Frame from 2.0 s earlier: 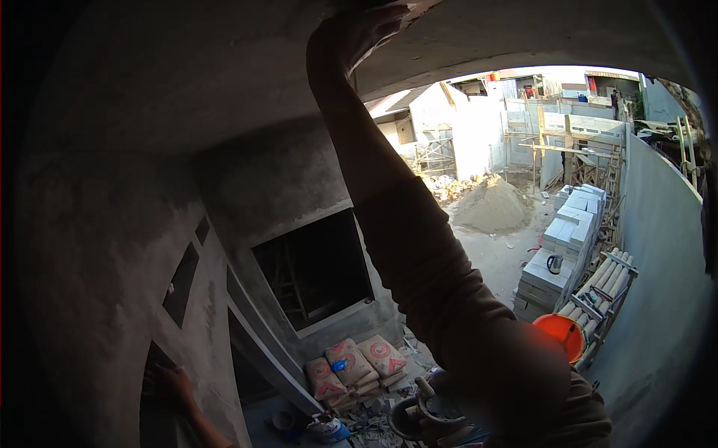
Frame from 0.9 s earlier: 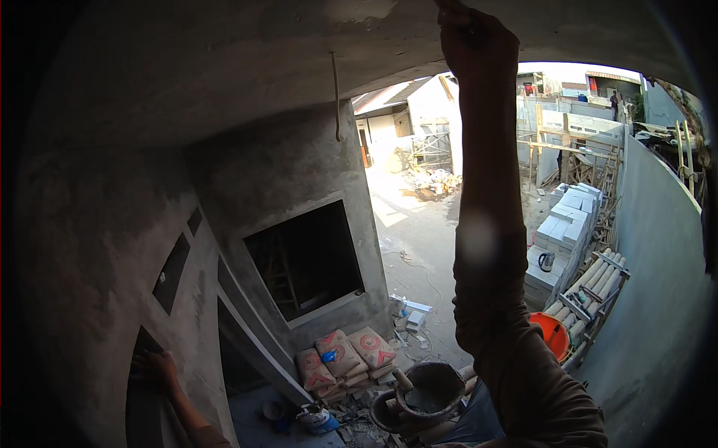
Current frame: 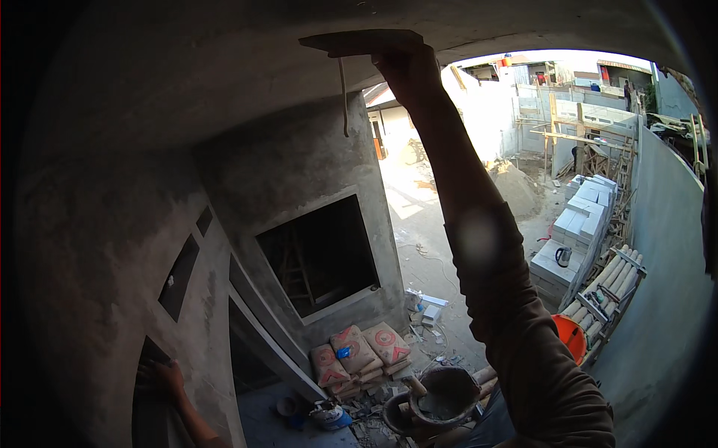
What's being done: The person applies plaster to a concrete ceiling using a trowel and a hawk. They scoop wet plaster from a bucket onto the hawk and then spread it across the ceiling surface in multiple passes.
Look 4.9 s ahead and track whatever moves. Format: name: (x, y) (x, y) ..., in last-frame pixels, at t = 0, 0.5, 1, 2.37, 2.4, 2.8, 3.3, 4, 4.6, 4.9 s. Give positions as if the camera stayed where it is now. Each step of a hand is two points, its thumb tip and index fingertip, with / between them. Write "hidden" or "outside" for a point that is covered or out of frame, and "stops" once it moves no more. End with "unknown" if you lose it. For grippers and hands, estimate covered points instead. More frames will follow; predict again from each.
red flat plastering spreader: (359, 41) (470, 191) (514, 286) (585, 346) (584, 348) (579, 342) (577, 292) (589, 301) (531, 404) (537, 396)
orange plastic bucket: (567, 338) (567, 338) (567, 338) (567, 338) (567, 338) (554, 345) (555, 332) (569, 324) stops
left hand: (173, 364)/(143, 359) (172, 365)/(139, 358) (276, 366)/(277, 370) (404, 423)/(403, 423) (406, 423)/(404, 422) (406, 426)/(402, 427) (409, 420)/(409, 421) (395, 418)/(400, 420) (394, 422)/(395, 421) (411, 419)/(414, 413)
right hand: (377, 40)/(375, 47) (484, 15)/outside (524, 306)/(525, 304) (598, 353)/(599, 350) (595, 354)/(596, 351) (587, 343)/(589, 341) (590, 290)/(593, 286) (601, 297)/(603, 295) (542, 394)/(536, 390) (545, 386)/(536, 384)

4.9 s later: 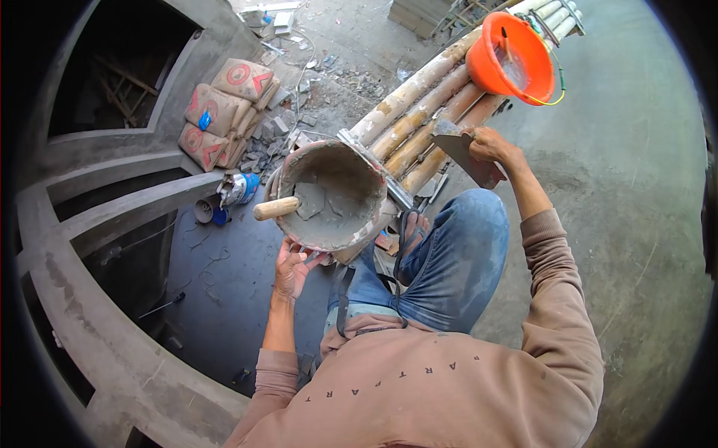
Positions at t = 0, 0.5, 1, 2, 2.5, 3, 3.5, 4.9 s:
red flat plastering spreader: (469, 159) (536, 89) (565, 124) outside (298, 57) (362, 74) (357, 36) (557, 86)
gray plaster bucket: (331, 197) (333, 196) (439, 88) (451, 97) stops
wooden-handled trowel: (286, 206) (286, 206) (286, 206) (286, 206) (286, 206) (286, 206) (286, 206) (461, 68)
small wooden float: (451, 130) (509, 61) hidden hidden hidden hidden hidden (522, 70)
left hand: (303, 254)/(301, 231) (308, 246)/(299, 224) (414, 116)/(404, 105) (319, 192)/(302, 174) (318, 196)/(301, 175) (317, 202)/(304, 181) (315, 203)/(304, 180) (439, 95)/(427, 90)
right hand: (480, 148)/(464, 136) (550, 92)/(546, 84) (571, 138)/(567, 142) outside (329, 42)/(309, 46) (381, 56)/(377, 62) (388, 29)/(368, 29) (552, 104)/(550, 98)

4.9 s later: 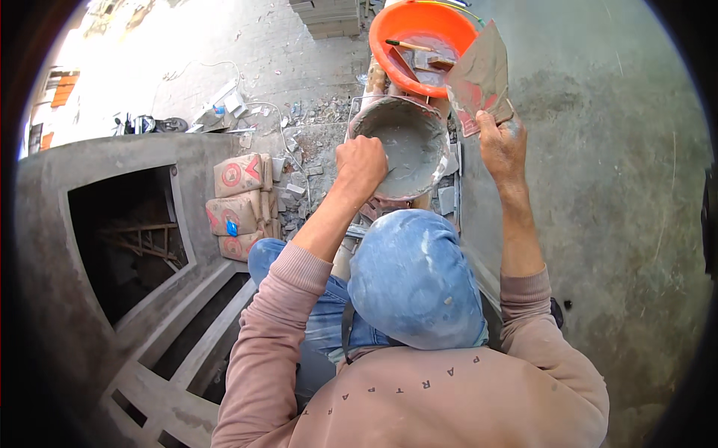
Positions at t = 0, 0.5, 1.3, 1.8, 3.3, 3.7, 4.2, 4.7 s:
red flat plastering spreader: (480, 81) (448, 178) (447, 154) (449, 148) (411, 155) (433, 128) (386, 53) hidden
wooden-handled trowel: (372, 159) (376, 133) (382, 123) (389, 158) (382, 121) (349, 152) (337, 162) hidden
left hand: (383, 158)/(372, 156) (370, 144)/(367, 143) (374, 136)/(370, 132) (373, 156)/(367, 149) (345, 164)/(357, 147) (355, 166)/(350, 141) (322, 158)/(305, 145) (270, 282)/(256, 270)
right hand: (485, 111)/(481, 99) (449, 182)/(445, 187) (447, 167)/(444, 169) (449, 162)/(446, 166) (455, 164)/(453, 162) (474, 143)/(471, 145) (435, 80)/(432, 83) unknown

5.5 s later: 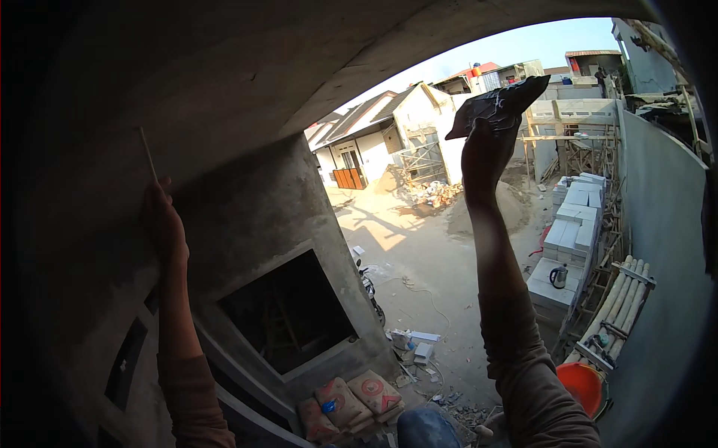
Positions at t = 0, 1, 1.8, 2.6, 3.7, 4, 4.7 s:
red flat plastering spreader: (497, 106) (396, 9) (455, 11) (502, 23) (527, 38) (458, 9) (403, 60)
left hand: (155, 181)/(166, 177) (136, 185)/(142, 180) (153, 177)/(160, 176) (154, 168)/(162, 170) (158, 168)/(163, 170) (162, 165)/(168, 167) (159, 177)/(168, 175)
right hand: (483, 118)/(502, 100) (375, 55)/(422, 14) (452, 56)/(482, 14) (502, 25)/(507, 13) (537, 33)/(531, 30) (455, 37)/(458, 8) (390, 72)/(393, 57)

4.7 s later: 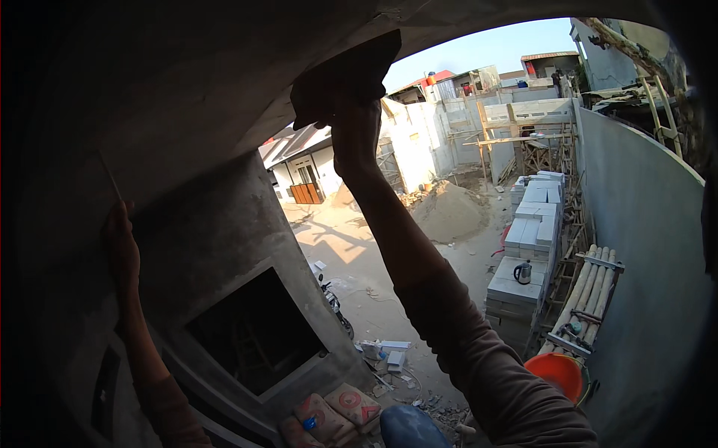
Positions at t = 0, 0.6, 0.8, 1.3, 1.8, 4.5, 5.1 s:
red flat plastering spreader: (343, 76) (565, 19) (579, 32) (445, 15) (435, 41) (510, 334) (458, 378)
left hand: (118, 201)/(127, 198) (105, 190)/(121, 195) (108, 184)/(121, 187) (115, 193)/(125, 195) (115, 193)/(121, 193) unknown
right hand: (331, 89)/(334, 74) (584, 28)/(574, 16) (603, 46)/(591, 36) (410, 17)/(443, 15) (415, 47)/(423, 41) (537, 342)/(526, 343) (486, 384)/(480, 383)

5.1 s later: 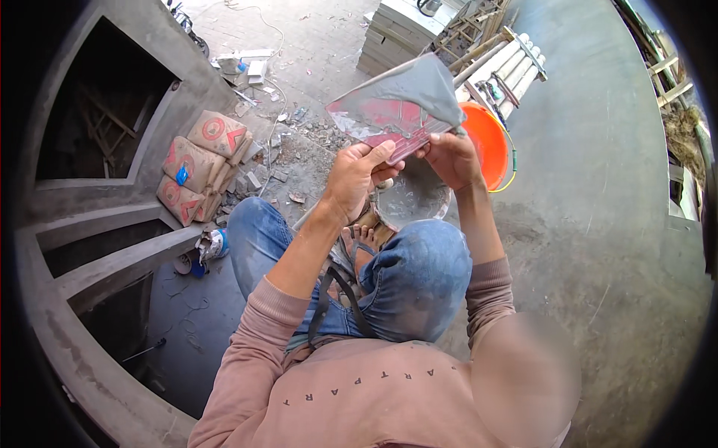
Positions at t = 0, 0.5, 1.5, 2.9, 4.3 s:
red flat plastering spreader: (398, 109) (311, 115) (331, 117) (387, 128) (403, 179)
small wooden float: hidden (461, 156) (447, 152) (475, 155) (424, 195)
left hand: (386, 142)/(396, 148) (291, 151)/(293, 159) (306, 152)/(309, 156) (367, 151)/(369, 161) (399, 205)/(392, 212)
right hand: (441, 130)/(429, 125) (469, 162)/(474, 161) (462, 147)/(467, 140) (497, 153)/(498, 156) (427, 215)/(439, 199)

